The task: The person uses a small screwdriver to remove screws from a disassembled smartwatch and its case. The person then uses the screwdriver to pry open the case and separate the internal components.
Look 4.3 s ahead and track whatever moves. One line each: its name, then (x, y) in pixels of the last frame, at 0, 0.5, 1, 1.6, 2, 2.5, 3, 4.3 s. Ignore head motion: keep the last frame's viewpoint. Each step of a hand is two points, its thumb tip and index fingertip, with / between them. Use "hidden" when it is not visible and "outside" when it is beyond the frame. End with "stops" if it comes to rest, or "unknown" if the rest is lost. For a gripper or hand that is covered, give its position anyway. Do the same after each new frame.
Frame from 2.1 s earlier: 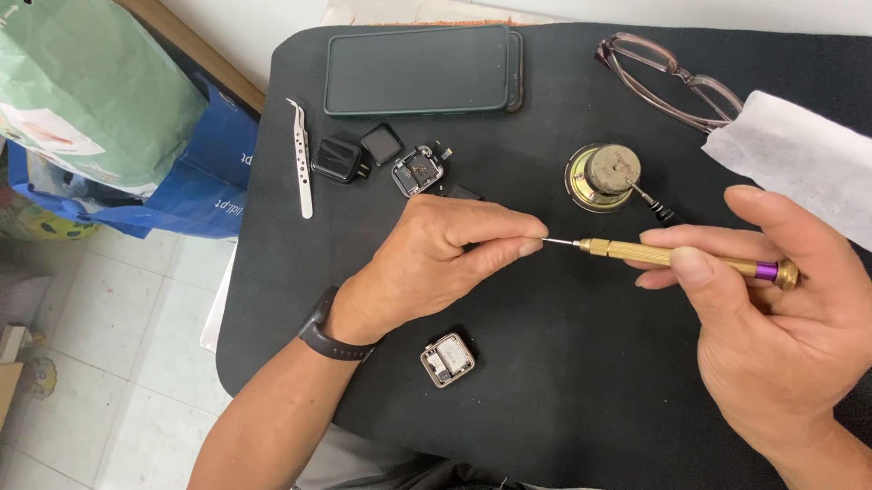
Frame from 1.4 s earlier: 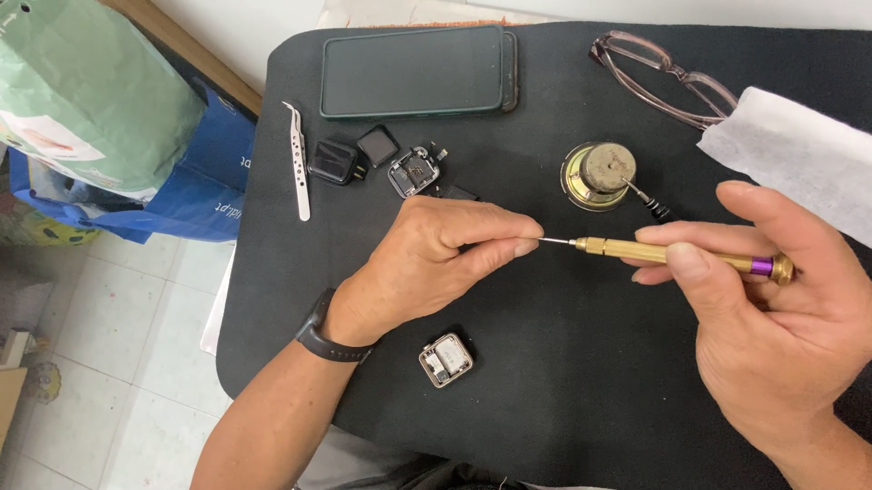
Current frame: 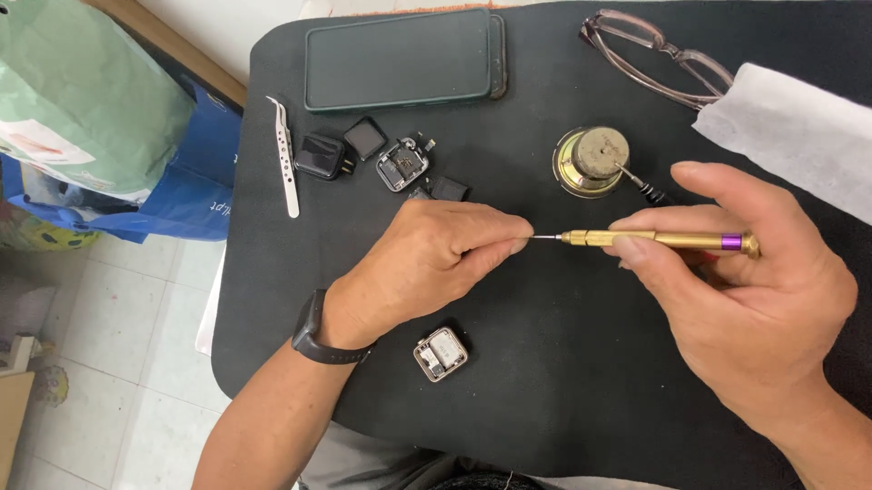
gold precision screwdriver with purple band: (646, 240) (647, 235) (654, 232) (650, 228) (675, 268) (602, 409) (538, 417) (506, 415)
open gold smartwatch case: (440, 354) (440, 354) (440, 354) (440, 354) (446, 369) (450, 378) stops
left hand: (518, 243)/(530, 236) (520, 248)/(533, 233) (498, 231)/(510, 208) (428, 395)/(412, 338) (443, 381)/(426, 360) (433, 388)/(429, 383) (429, 395)/(435, 391) (425, 390)/(432, 385)
right hand: (621, 233)/(684, 167) (625, 230)/(682, 165) (638, 230)/(690, 159) (672, 221)/(656, 227) (700, 270)/(677, 263) (589, 414)/(611, 335) (521, 401)/(527, 360) (482, 379)/(488, 369)

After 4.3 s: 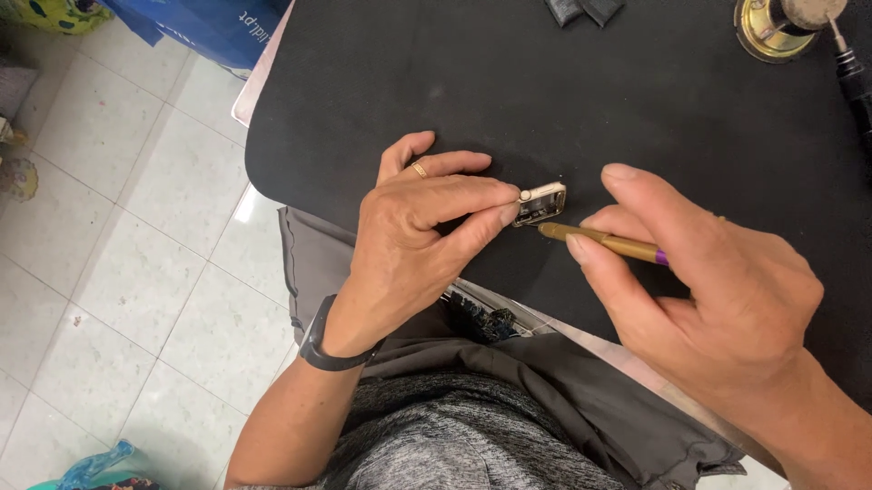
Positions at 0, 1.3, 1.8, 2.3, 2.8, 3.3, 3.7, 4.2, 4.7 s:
right hand: (586, 208)/(623, 179) (545, 226)/(510, 204) (533, 218)/(493, 192) (545, 229)/(510, 196) (512, 203)/(532, 208) (538, 214)/(467, 200) (538, 211)/(521, 191) (537, 218)/(516, 167) (551, 188)/(505, 217)

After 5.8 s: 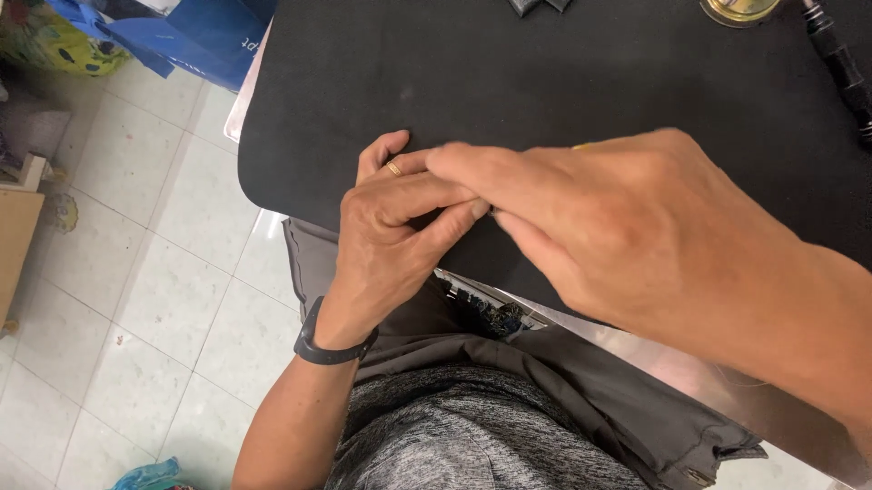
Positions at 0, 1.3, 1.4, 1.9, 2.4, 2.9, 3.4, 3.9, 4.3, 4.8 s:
gold precision screwdriver with purple band: hidden (702, 146) (710, 151) (712, 163) (719, 159) (730, 160) (738, 161) (732, 162) (722, 153) (719, 148)
open gold smartwatch case: hidden (516, 195) (516, 198) (516, 192) (518, 180) (517, 175) (519, 171) (521, 175) (523, 174) (545, 188)
left hand: (483, 201)/(486, 200) (488, 202)/(492, 202) (489, 206)/(493, 210) (488, 200)/(493, 197) (489, 181)/(499, 174) (504, 214)/(498, 134) (507, 194)/(490, 127) (501, 200)/(496, 129) (501, 200)/(513, 121) (504, 204)/(520, 128)
right hand: (502, 195)/(438, 158) (701, 120)/(759, 31) (715, 124)/(764, 54) (724, 131)/(750, 75) (743, 120)/(758, 77) (758, 119)/(767, 81) (765, 117)/(761, 79) (760, 125)/(766, 82) (736, 131)/(750, 80) (738, 132)/(757, 69)

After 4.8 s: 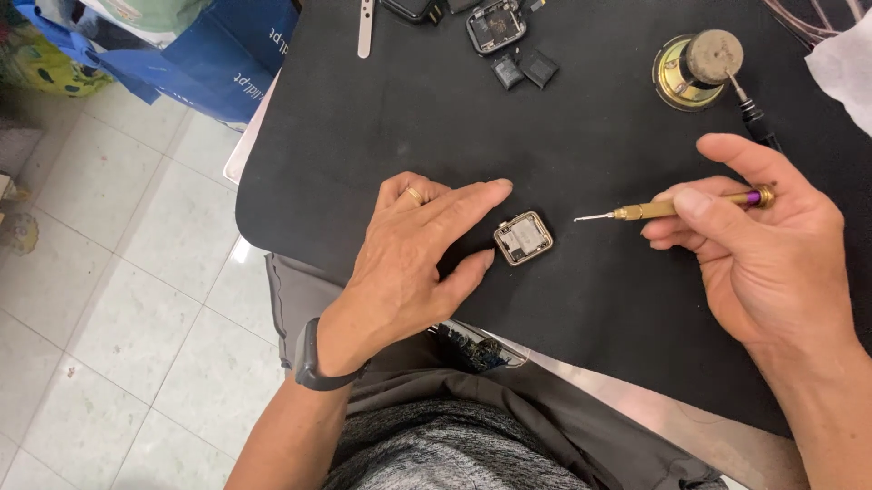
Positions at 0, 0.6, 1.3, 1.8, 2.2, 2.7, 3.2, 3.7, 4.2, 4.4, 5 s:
gold precision screwdriver with purple band: (670, 208) (665, 205) (681, 201) (676, 202) (676, 203) (678, 202) (681, 198) stops
open gold smartwatch case: (523, 238) (528, 243) (530, 245) (532, 252) (537, 264) (538, 274) (533, 271) (532, 269) (528, 255) stops
left hand: (486, 250)/(502, 187) (523, 265)/(518, 219) (523, 267)/(520, 217) (509, 267)/(529, 230) (511, 269)/(534, 257) (506, 270)/(534, 266) (505, 274)/(532, 260) (508, 280)/(528, 258) (504, 254)/(522, 234) (500, 245)/(518, 224) (497, 239)/(517, 224)
right hand: (684, 196)/(698, 145) (677, 202)/(695, 149) (699, 184)/(710, 140) (691, 191)/(704, 142) (697, 193)/(709, 137) (698, 189)/(710, 135) (703, 180)/(713, 135) (697, 195)/(714, 137) (707, 188)/(719, 138) (704, 187)/(719, 138) (698, 187)/(715, 137)

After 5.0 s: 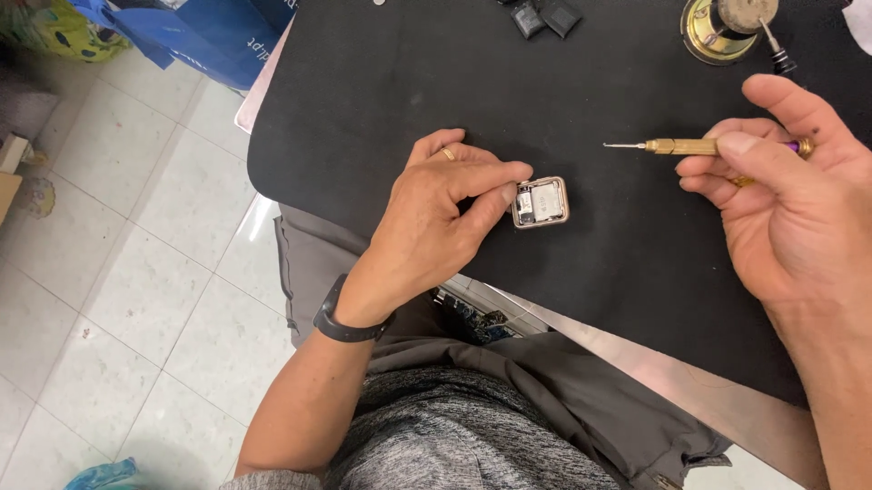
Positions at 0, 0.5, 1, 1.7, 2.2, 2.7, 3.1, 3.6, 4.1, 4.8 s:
open gold smartwatch case: (540, 203) (538, 200) (544, 195) (542, 221) (535, 231) (536, 230) (537, 227) (536, 224) (534, 224) (544, 226)
left hand: (512, 189)/(533, 173) (508, 184)/(533, 180) (508, 180)/(539, 177) (524, 199)/(545, 186) (501, 201)/(540, 194) (501, 205)/(543, 180) (489, 201)/(540, 169) (525, 257)/(490, 203) (550, 251)/(515, 208) (542, 209)/(530, 168)

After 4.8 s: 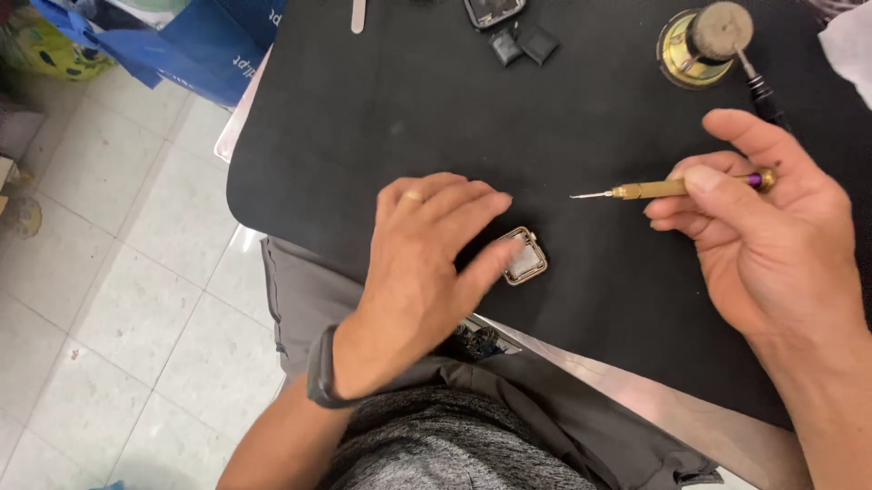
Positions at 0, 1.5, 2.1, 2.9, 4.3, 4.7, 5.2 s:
gold precision screwdriver with purple band: (673, 188) (680, 179) (683, 176) (682, 180) (704, 165) (686, 177) (665, 169)
left hand: (520, 241)/(507, 201) (577, 198)/(592, 177) (576, 187)/(578, 186) (570, 178)/(577, 179) (547, 152)/(528, 177) (534, 156)/(521, 170) (527, 128)/(519, 143)
right hand: (694, 174)/(707, 124) (704, 163)/(713, 116) (707, 182)/(737, 106) (702, 188)/(735, 109) (727, 156)/(756, 102) (696, 163)/(718, 119) (680, 149)/(699, 116)

